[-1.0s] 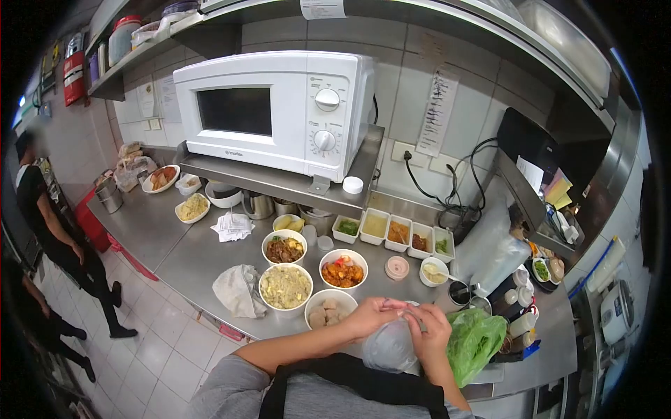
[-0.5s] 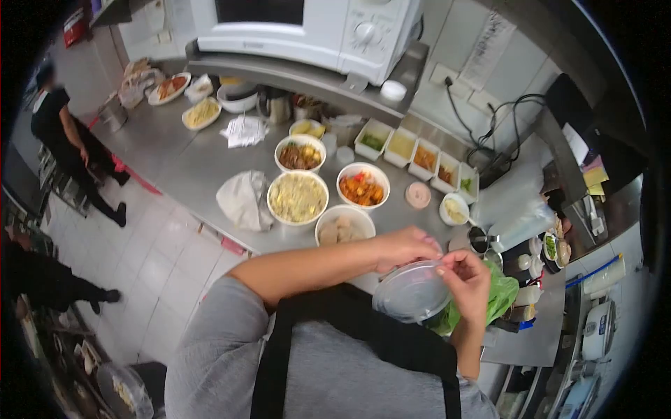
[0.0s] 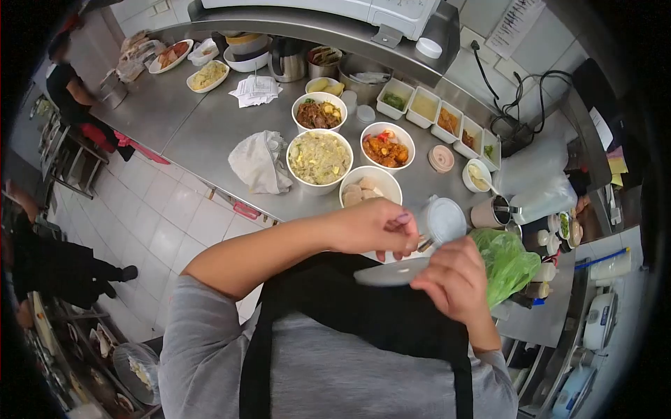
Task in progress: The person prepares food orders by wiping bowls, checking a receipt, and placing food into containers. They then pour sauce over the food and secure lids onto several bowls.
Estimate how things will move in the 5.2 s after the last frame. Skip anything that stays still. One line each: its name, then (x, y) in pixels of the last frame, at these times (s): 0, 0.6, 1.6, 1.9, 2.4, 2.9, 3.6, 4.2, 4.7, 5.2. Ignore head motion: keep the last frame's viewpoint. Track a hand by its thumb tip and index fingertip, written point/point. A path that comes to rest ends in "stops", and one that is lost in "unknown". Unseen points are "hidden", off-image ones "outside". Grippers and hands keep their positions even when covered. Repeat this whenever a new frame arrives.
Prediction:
clear round plastic lid: (392, 273) (338, 240) (433, 303) (473, 318) (478, 313) (461, 312) (397, 297) (387, 293) (424, 296) (431, 295)
squeeze bottle of brown sauce: (533, 239) (533, 239) (533, 239) (533, 239) (533, 239) (590, 241) (405, 178) (417, 177) (478, 219) (546, 237)
left hand: (412, 246)/(410, 248) (349, 237)/(348, 231) (440, 286)/(439, 291) (472, 317)/(472, 311) (471, 329)/(478, 322) (452, 328)/(463, 317) (392, 319)/(405, 307) (381, 317)/(395, 304) (414, 314)/(426, 305) (419, 303)/(423, 294)
right hand: (413, 285)/(425, 273) (350, 262)/(357, 251) (454, 320)/(461, 313) (488, 328)/(495, 322) (550, 247)/(560, 239) (599, 239)/(608, 235) (415, 207)/(402, 181) (421, 199)/(412, 178) (486, 215)/(475, 191) (548, 236)/(565, 237)

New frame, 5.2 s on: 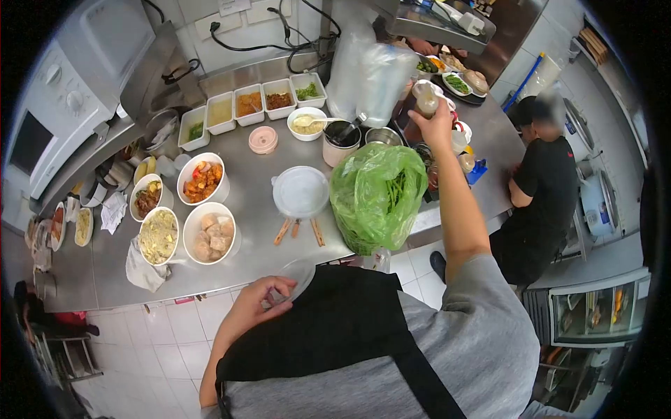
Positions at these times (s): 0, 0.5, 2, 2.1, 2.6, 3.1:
clear round plastic lid: (290, 284) (271, 261) (254, 286) (255, 284) (256, 281) (255, 287)
squeeze bottle of brown sauce: (420, 113) hidden (419, 128) stops
left hand: (284, 299)/(280, 290) (247, 249)/(242, 230) (236, 265)/(233, 247) (236, 265)/(234, 247) (238, 262)/(237, 241) (249, 268)/(250, 263)
right hand: (413, 112)/(435, 96) (348, 152)/(345, 142) (245, 260)/(222, 248) (244, 259)/(221, 245) (249, 260)/(237, 247) (258, 271)/(256, 264)

